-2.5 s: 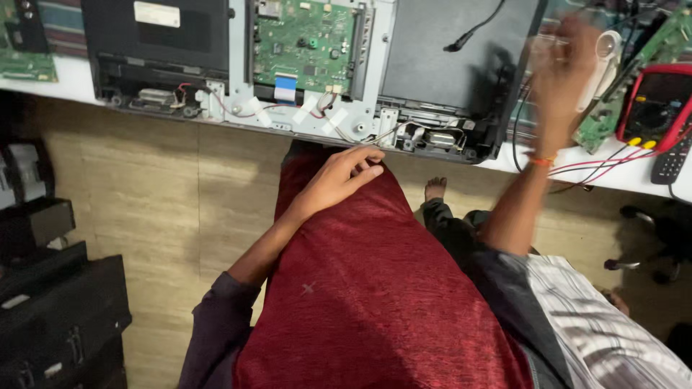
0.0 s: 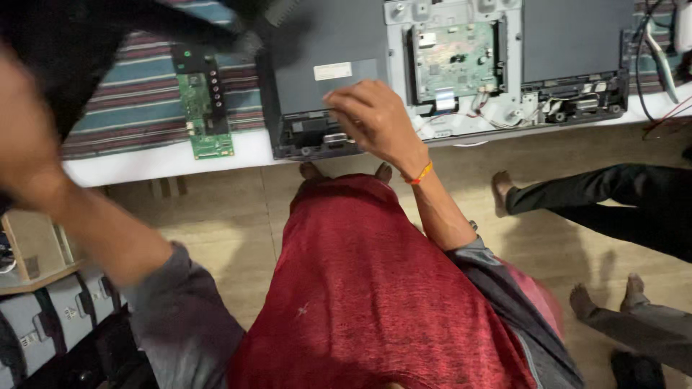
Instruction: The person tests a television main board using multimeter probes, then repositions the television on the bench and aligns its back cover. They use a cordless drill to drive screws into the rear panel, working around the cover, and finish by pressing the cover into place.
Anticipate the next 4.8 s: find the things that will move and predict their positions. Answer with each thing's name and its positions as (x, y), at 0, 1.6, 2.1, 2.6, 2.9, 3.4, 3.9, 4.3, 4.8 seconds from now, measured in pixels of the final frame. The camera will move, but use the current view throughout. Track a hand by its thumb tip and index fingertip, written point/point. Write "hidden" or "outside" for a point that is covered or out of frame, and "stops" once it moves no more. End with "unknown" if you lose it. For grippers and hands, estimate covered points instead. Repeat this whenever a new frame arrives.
black T-shaped television back cover: (92, 49) hidden hidden hidden (453, 116) (490, 9) outside outside outside

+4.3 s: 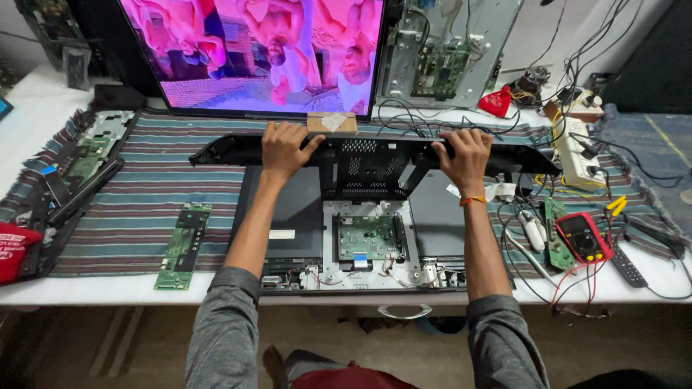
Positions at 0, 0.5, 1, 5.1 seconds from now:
black T-shaped television back cover: (370, 160) (366, 193) (366, 248) hidden
left hand: (324, 138)/(303, 140) (325, 188)/(306, 180) (323, 284)/(314, 258) unknown
right hand: (434, 143)/(442, 137) (441, 186)/(447, 176) (436, 283)/(438, 261) unknown

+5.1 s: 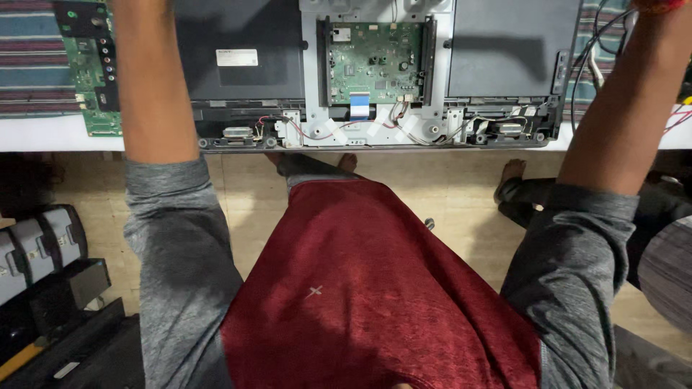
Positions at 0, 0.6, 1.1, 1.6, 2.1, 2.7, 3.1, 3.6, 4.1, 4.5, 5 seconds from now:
black T-shaped television back cover: hidden hidden (385, 23) (383, 84) (383, 70) (320, 54) (298, 66) (287, 74) (311, 67) (358, 53) (378, 71)

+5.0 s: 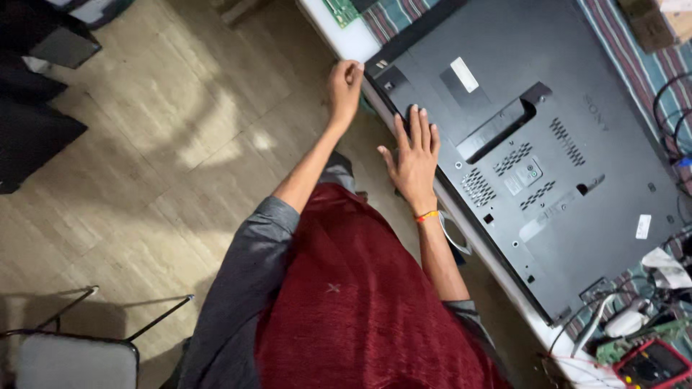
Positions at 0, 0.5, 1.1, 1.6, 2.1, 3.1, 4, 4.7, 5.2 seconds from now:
black T-shaped television back cover: (503, 186) (501, 188) (515, 174) (513, 178) (512, 168) (487, 195) (508, 196) (493, 191) (503, 195)
Sony flat-screen television: (537, 151) (547, 143) (554, 138) (557, 132) (564, 108) (588, 163) (581, 166) (613, 197) (633, 212)
left hand: (368, 55)/(363, 53) (378, 78)/(359, 83) (393, 127)/(407, 55) (385, 132)/(401, 62) (384, 114)/(403, 65) (414, 148)/(462, 96) (485, 240)/(536, 218) (492, 260)/(549, 230) (499, 271)/(554, 242)
right hand: (382, 145)/(402, 111) (379, 128)/(408, 89) (419, 146)/(444, 151) (408, 146)/(432, 150) (393, 114)/(414, 112) (507, 214)/(510, 214) (504, 260)/(522, 268) (507, 282)/(524, 294) (521, 302)/(532, 315)

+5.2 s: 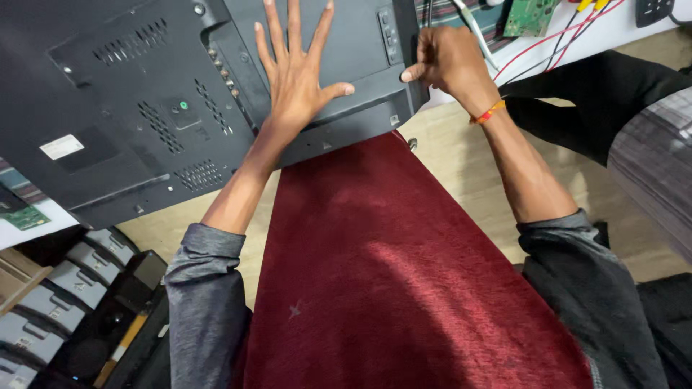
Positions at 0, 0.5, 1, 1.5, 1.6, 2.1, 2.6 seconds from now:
black T-shaped television back cover: (197, 146) (194, 145) (188, 150) (191, 146) (191, 148) (179, 138) (179, 138)
Sony flat-screen television: (168, 78) (165, 80) (160, 78) (158, 74) (158, 78) (157, 45) (157, 45)
left hand: (352, 93)/(328, 6) (336, 104)/(320, 16) (343, 102)/(329, 23) (335, 104)/(322, 26) (350, 95)/(335, 16) (397, 74)/outside (285, 121)/(259, 121)
right hand: (404, 78)/(431, 66) (342, 94)/(355, 77) (353, 99)/(367, 89) (420, 98)/(437, 103) (415, 96)/(431, 103) outside outside

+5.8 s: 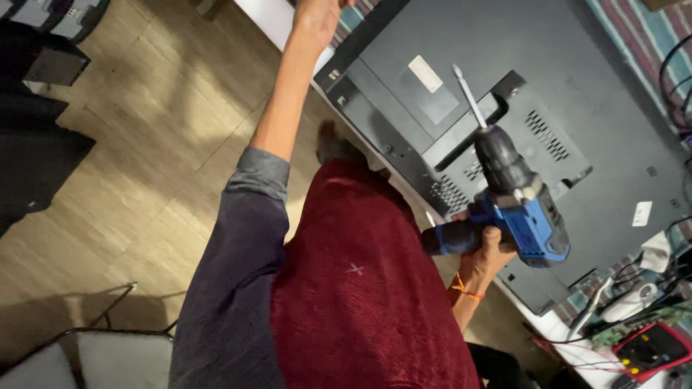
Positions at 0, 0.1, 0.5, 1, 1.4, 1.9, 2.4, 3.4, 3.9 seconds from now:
blue and black cordless drill: (517, 211) (500, 211) (443, 206) (407, 228) (402, 220) (408, 224) (385, 242) (397, 183) (411, 191)
small screw: hidden (347, 8) (330, 53) (349, 87) (357, 96) (351, 107) (351, 136) (355, 128) (353, 108)
right hand: (494, 232)/(493, 205) (475, 224)/(488, 201) (408, 213)/(438, 200) (372, 232)/(398, 219) (369, 229)/(392, 221) (370, 230)/(395, 224) (350, 251)/(390, 253) (382, 212)/(423, 164) (378, 204)/(430, 173)

